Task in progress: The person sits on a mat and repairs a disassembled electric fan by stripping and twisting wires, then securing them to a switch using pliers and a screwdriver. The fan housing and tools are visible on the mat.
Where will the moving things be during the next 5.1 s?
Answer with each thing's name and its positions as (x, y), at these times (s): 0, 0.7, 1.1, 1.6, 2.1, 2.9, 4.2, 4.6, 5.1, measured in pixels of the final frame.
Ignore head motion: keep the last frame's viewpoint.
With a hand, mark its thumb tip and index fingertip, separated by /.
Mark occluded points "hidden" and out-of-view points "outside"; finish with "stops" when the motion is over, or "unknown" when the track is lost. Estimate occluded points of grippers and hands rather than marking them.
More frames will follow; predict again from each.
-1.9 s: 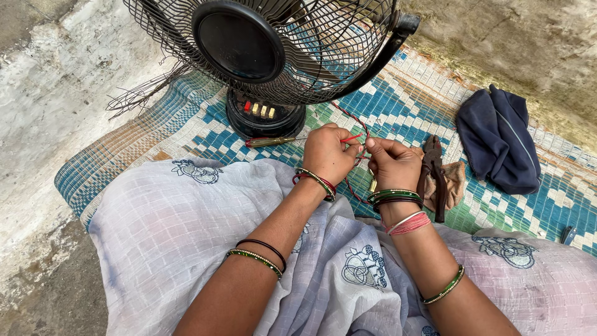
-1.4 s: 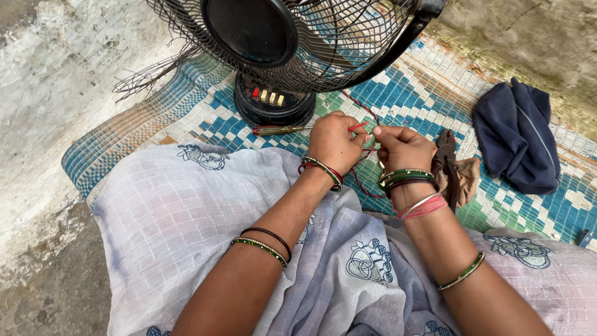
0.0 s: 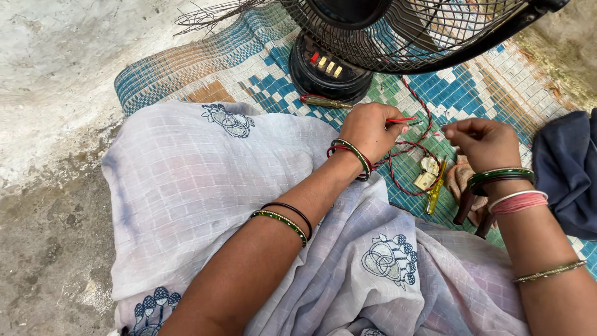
red and black twisted wire: (415, 143) (404, 125) (388, 136) (391, 138) (390, 137) (390, 140) stops
white plug casing half: (430, 165) (424, 164) (419, 159) (412, 150) stops
white plug casing half: (424, 181) (424, 181) (420, 181) (430, 167) (426, 160) stops
left hand: (405, 128)/(404, 123) (392, 88)/(391, 83) (369, 109)/(368, 108) (369, 124)/(377, 123) (375, 127)/(378, 121) (396, 126)/(396, 120) (393, 127)/(393, 122) (391, 128)/(389, 127) (391, 127)/(389, 127)
right hand: (446, 136)/(445, 129) (418, 170)/(437, 162) (411, 193)/(424, 172) (424, 156)/(418, 141) (421, 175)/(425, 171) (425, 127)/(419, 123) (413, 135)/(426, 117) stops

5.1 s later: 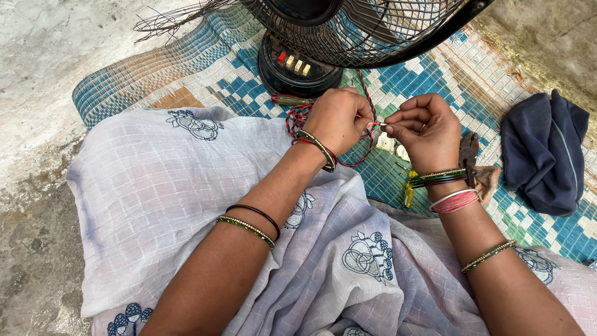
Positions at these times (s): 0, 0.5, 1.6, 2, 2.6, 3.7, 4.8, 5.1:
left hand: (367, 121)/(364, 121) (376, 124)/(375, 119) (373, 119)/(378, 113) (372, 120)/(375, 116) (372, 125)/(368, 125) (334, 144)/(339, 140) (354, 130)/(357, 128) (354, 129)/(357, 129)
right hand: (390, 125)/(404, 109) (392, 120)/(405, 109) (395, 121)/(407, 110) (389, 123)/(400, 112) (402, 170)/(406, 166) (373, 146)/(371, 142) (388, 131)/(383, 127) (387, 132)/(383, 128)

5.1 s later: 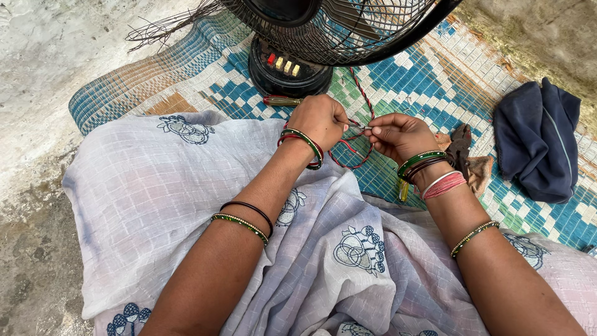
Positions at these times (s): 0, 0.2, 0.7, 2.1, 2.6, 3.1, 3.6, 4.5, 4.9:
left hand: (342, 126)/(346, 126) (341, 127)/(345, 128) (343, 129)/(346, 129) (352, 123)/(353, 117) (352, 121)/(354, 116) (353, 125)/(354, 121) (342, 123)/(349, 115) (351, 132)/(354, 121) (352, 129)/(354, 123)
right hand: (376, 128)/(372, 124) (375, 128)/(372, 124) (373, 129)/(370, 125) (394, 134)/(390, 120) (396, 162)/(393, 161) (371, 125)/(370, 118) (363, 130)/(364, 125) (366, 129)/(365, 125) (371, 126)/(373, 118)

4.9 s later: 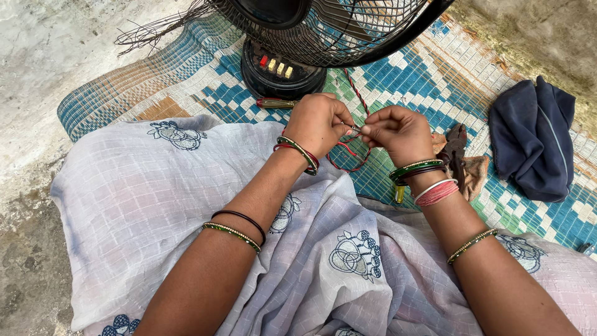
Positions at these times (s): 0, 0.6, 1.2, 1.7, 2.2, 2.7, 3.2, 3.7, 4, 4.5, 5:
right hand: (368, 128)/(369, 120) (364, 125)/(365, 116) (362, 124)/(363, 118) (361, 125)/(367, 119) (367, 126)/(371, 120) (363, 129)/(366, 122) (363, 126)/(367, 122) (367, 128)/(370, 118) (363, 124)/(368, 122) (362, 126)/(367, 119) (392, 176)/(414, 172)

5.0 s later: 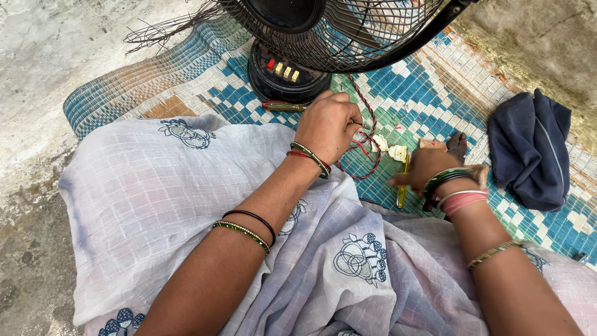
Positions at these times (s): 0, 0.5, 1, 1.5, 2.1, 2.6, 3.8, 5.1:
yellow screwdriver: (403, 185) (440, 139) hidden (461, 119) (448, 120) (442, 120) (448, 124) (456, 128)
right hand: (394, 181)/(416, 178) (453, 151)/(459, 139) (451, 114)/(449, 99) (442, 111)/(446, 100) (438, 114)/(441, 101) (440, 114)/(440, 101) (440, 116)/(441, 102) (420, 111)/(450, 113)

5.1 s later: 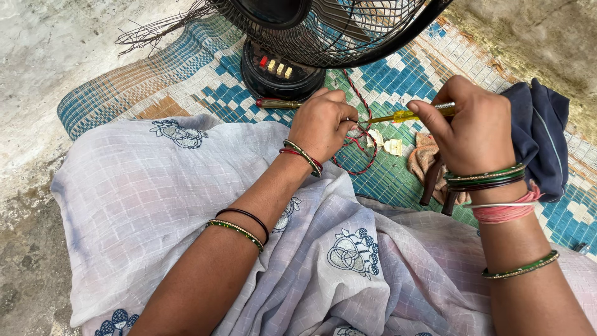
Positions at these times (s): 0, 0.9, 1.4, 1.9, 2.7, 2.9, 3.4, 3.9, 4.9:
yellow screwdriver: (411, 115) (411, 111) (409, 117) (406, 116) (411, 120) (412, 122) (432, 124) (398, 184) (400, 184)
white plug casing half: (394, 147) (394, 147) (394, 147) (394, 147) (394, 147) (394, 147) (394, 147) (394, 147) (408, 133)
left hand: (353, 126)/(354, 121) (351, 129)/(352, 124) (353, 132)/(353, 127) (350, 130)/(353, 127) (350, 133)/(353, 127) (349, 132)/(352, 128) (339, 125)/(340, 120) (345, 151)/(356, 128) (348, 148)/(351, 136)
right hand: (410, 105)/(440, 106) (404, 112)/(432, 93) (404, 100)/(431, 112) (403, 113)/(420, 101) (412, 96)/(438, 111) (412, 94)/(436, 112) (431, 120)/(442, 117) (414, 183)/(409, 177) (406, 146)/(416, 128)

